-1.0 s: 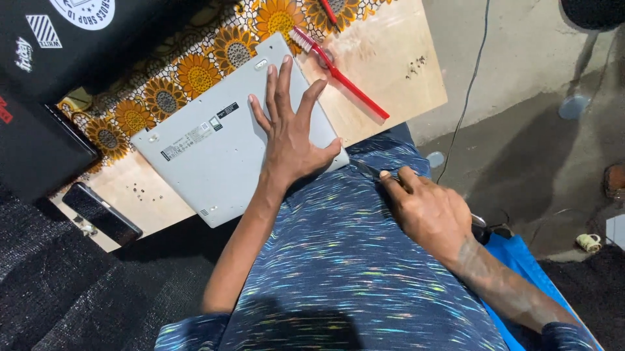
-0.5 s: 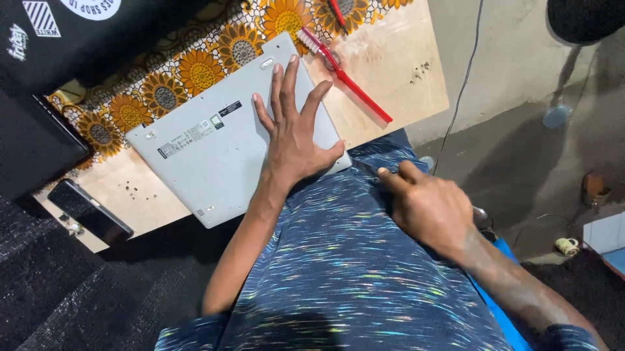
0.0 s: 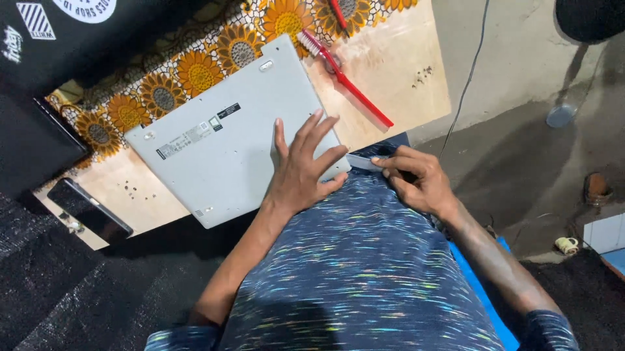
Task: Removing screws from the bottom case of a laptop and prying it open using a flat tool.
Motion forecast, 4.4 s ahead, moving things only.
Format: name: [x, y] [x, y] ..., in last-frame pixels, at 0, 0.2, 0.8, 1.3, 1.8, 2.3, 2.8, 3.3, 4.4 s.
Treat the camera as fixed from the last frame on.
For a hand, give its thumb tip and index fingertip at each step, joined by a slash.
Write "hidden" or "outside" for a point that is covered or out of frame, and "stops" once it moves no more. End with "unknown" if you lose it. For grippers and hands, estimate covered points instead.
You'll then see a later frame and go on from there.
silver laptop bottom cover: [237, 133] [237, 133] [233, 144] [234, 145] [232, 149] [234, 157] [234, 158] [231, 157] [231, 138]
metal butter knife: [379, 166] [376, 160] [363, 141] [367, 144] [368, 147] [349, 110] [351, 113] [346, 110] hidden
left hand: [346, 174]/[345, 151] [350, 173]/[345, 150] [346, 171]/[344, 160] [345, 174]/[349, 161] [347, 176]/[353, 159] [342, 179]/[351, 170] [342, 182]/[352, 172] [340, 182]/[354, 170] [344, 139]/[351, 144]
right hand: [386, 169]/[376, 165] [380, 164]/[372, 156] [370, 148]/[359, 140] [371, 149]/[356, 140] [370, 152]/[353, 142] [357, 119]/[343, 104] [357, 123]/[340, 107] [355, 117]/[335, 109] [389, 180]/[381, 166]

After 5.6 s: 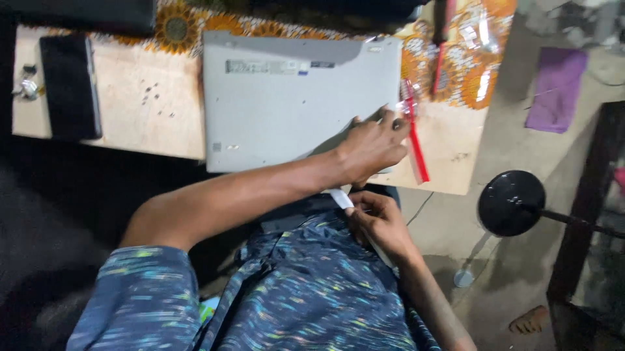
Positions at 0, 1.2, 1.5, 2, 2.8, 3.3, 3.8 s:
silver laptop bottom cover: [303, 105] [298, 106] [295, 106] [294, 108] [288, 101] [266, 110] [237, 110]
metal butter knife: [359, 218] [382, 231] [454, 192] [405, 175] [416, 182] [395, 179] [467, 162]
left hand: [372, 155]/[390, 148] [366, 189]/[400, 149] [365, 176]/[406, 155] [373, 179]/[383, 178] [332, 205]/[327, 162] [304, 174]/[297, 150] [288, 166]/[273, 133]
right hand: [347, 211]/[341, 205] [370, 236]/[373, 239] [431, 179]/[422, 177] [387, 152]/[379, 165] [395, 180]/[383, 161] [377, 183]/[365, 179] [464, 160]/[476, 136]

